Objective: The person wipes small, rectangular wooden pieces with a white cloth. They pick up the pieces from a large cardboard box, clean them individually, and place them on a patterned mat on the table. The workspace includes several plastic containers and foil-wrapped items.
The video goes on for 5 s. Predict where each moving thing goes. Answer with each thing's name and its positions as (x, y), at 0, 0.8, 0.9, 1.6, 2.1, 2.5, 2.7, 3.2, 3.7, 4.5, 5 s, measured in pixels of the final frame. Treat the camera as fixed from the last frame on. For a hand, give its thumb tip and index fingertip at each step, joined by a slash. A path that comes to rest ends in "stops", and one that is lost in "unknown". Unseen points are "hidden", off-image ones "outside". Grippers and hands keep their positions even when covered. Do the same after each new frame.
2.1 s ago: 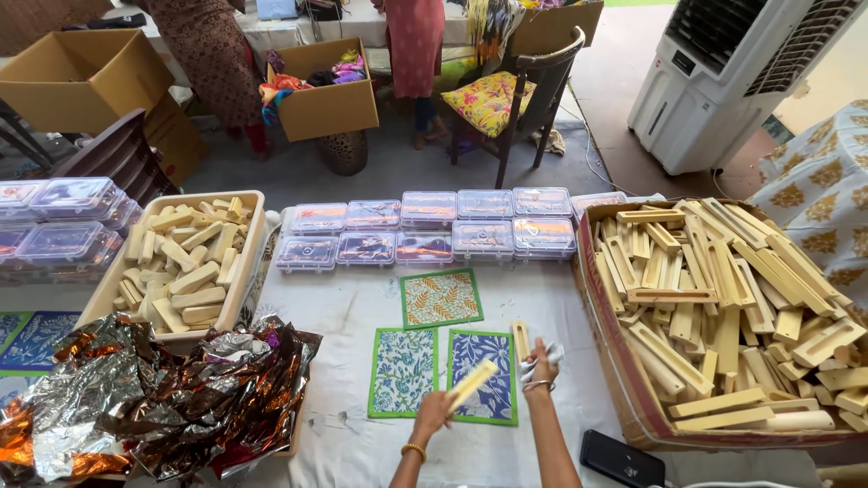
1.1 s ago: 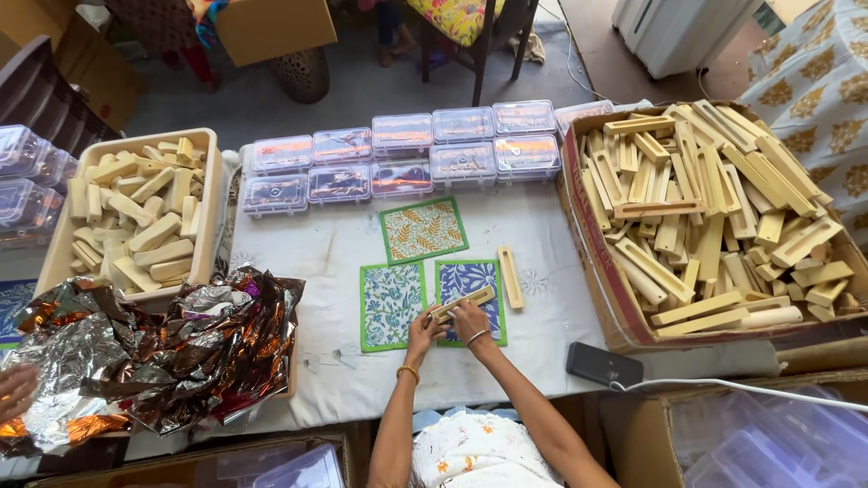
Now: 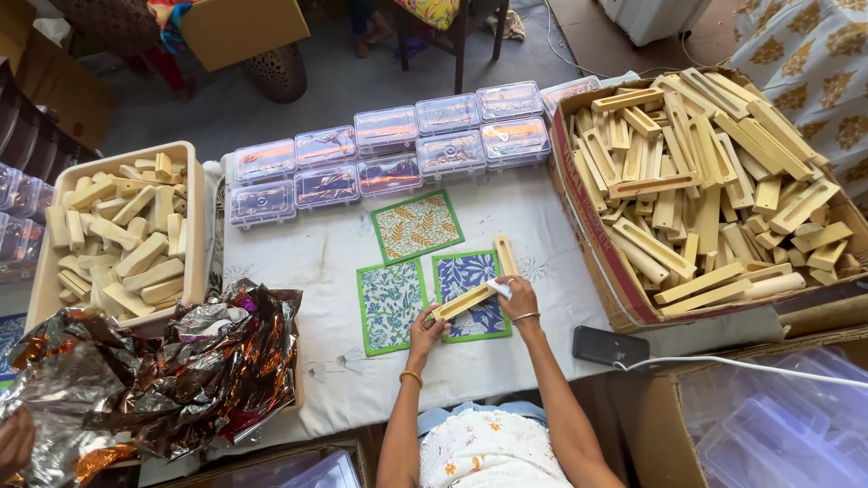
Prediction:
white cloth: (499, 289) (494, 283) (497, 284) (468, 302) (469, 297) (467, 295) (445, 310) (463, 295) (479, 273) (442, 298) (428, 310)
left hand: (444, 318)/(439, 302) (436, 315)/(436, 305) (436, 314)/(437, 304) (435, 314)/(437, 304) (438, 315)/(438, 304) (435, 314)/(436, 303) (434, 315)/(435, 302) (435, 313)/(435, 304) (428, 310)/(431, 303) (419, 308)/(432, 305) (416, 305)/(429, 313)
right hand: (502, 294)/(497, 280) (494, 292)/(493, 275) (498, 289)/(503, 272) (475, 296)/(468, 291) (477, 291)/(470, 288) (470, 288)/(463, 287) (453, 300)/(447, 301) (468, 289)/(462, 284) (474, 278)/(483, 272) (446, 313)/(437, 293) (433, 323)/(425, 301)

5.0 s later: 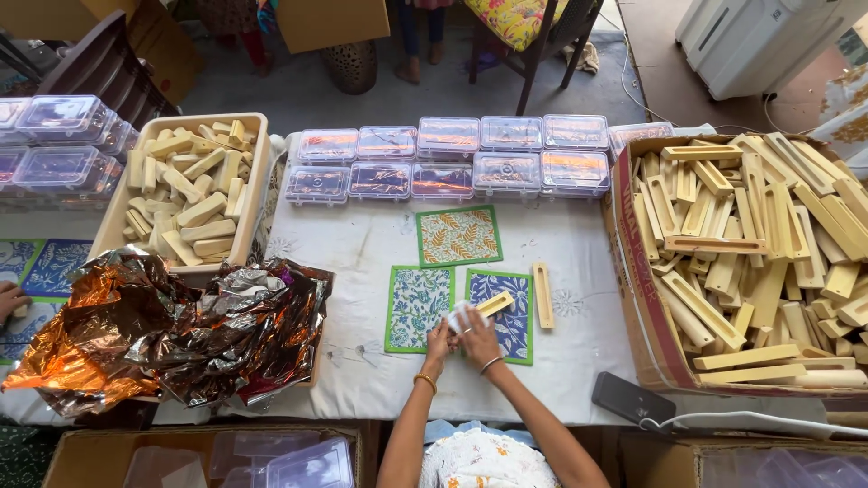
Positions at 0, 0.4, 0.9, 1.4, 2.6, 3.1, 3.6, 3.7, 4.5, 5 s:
white cloth: (458, 319) (491, 296) (454, 320) (497, 290) (478, 305) (490, 296) (455, 319) (452, 318) (453, 318) (492, 291)
right hand: (461, 333)/(457, 309) (490, 309)/(486, 288) (456, 336)/(451, 313) (490, 304)/(490, 284) (469, 320)/(470, 298) (489, 311)/(484, 291) (457, 338)/(454, 311) (456, 338)/(450, 314) (456, 340)/(448, 318) (480, 305)/(486, 284)

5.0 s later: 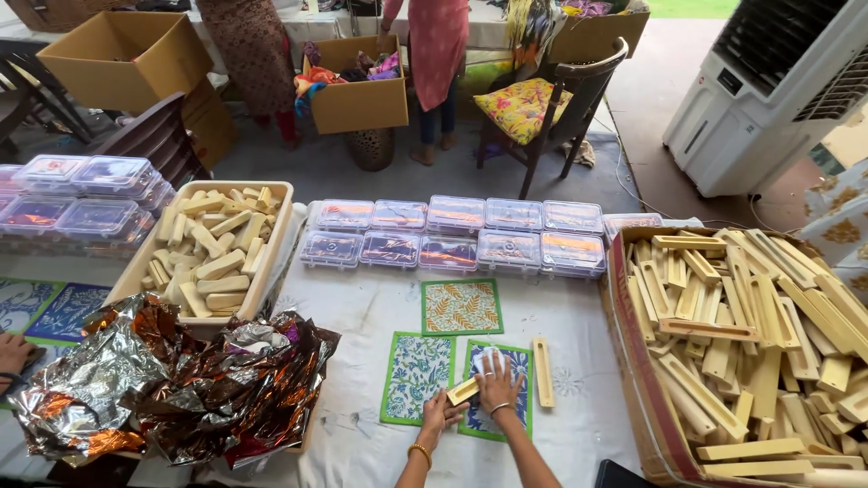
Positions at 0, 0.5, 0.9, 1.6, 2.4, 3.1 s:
white cloth: (488, 361) (481, 368) (452, 391) (461, 382) (464, 383) (505, 348)
left hand: (444, 384)/(458, 386) (460, 397)/(457, 385) (457, 404)/(448, 381) (438, 389)/(452, 387) (449, 385)/(453, 377) (457, 380)/(465, 371)
right hand: (476, 374)/(482, 354) (476, 383)/(472, 364) (460, 400)/(452, 383) (453, 401)/(454, 377) (464, 396)/(456, 380) (513, 352)/(509, 341)

